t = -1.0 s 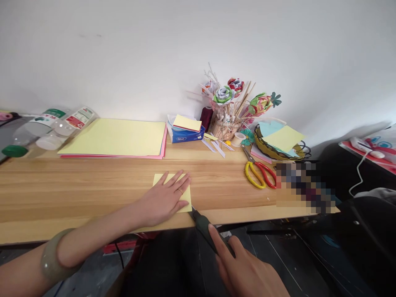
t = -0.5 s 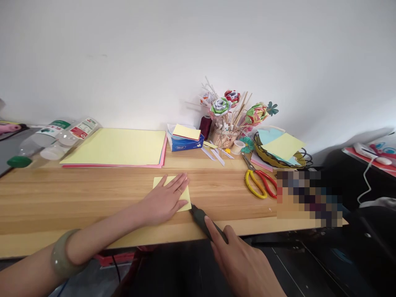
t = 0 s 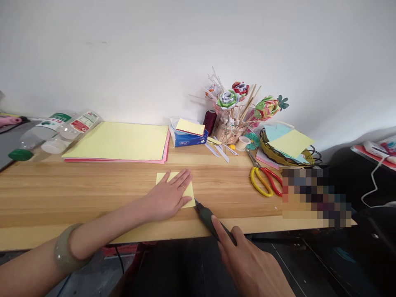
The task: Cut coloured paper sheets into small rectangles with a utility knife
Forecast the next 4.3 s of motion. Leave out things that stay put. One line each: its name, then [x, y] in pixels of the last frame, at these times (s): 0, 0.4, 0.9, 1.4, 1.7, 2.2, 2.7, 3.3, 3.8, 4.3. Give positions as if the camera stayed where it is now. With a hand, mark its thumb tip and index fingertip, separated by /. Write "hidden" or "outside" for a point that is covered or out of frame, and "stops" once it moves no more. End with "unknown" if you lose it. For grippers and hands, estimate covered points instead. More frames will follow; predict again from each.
dark green utility knife: [212, 221] [210, 215] [206, 202] [204, 184] [214, 176] [229, 197] [222, 213] [211, 228] [208, 225] [208, 222]
left hand: [192, 198]/[192, 177] [191, 197]/[188, 174] [192, 197]/[188, 174] [192, 197]/[188, 173] [187, 182]/[185, 167] [171, 199]/[177, 183] [177, 213]/[181, 190] [178, 198]/[179, 194] [182, 184]/[184, 179] [183, 197]/[189, 179]
right hand: [228, 243]/[216, 218] [225, 234]/[213, 210] [220, 219]/[210, 198] [213, 197]/[207, 182] [221, 186]/[217, 172] [239, 213]/[230, 192] [238, 233]/[225, 208] [232, 250]/[216, 225] [227, 245]/[213, 221] [225, 241]/[213, 218]

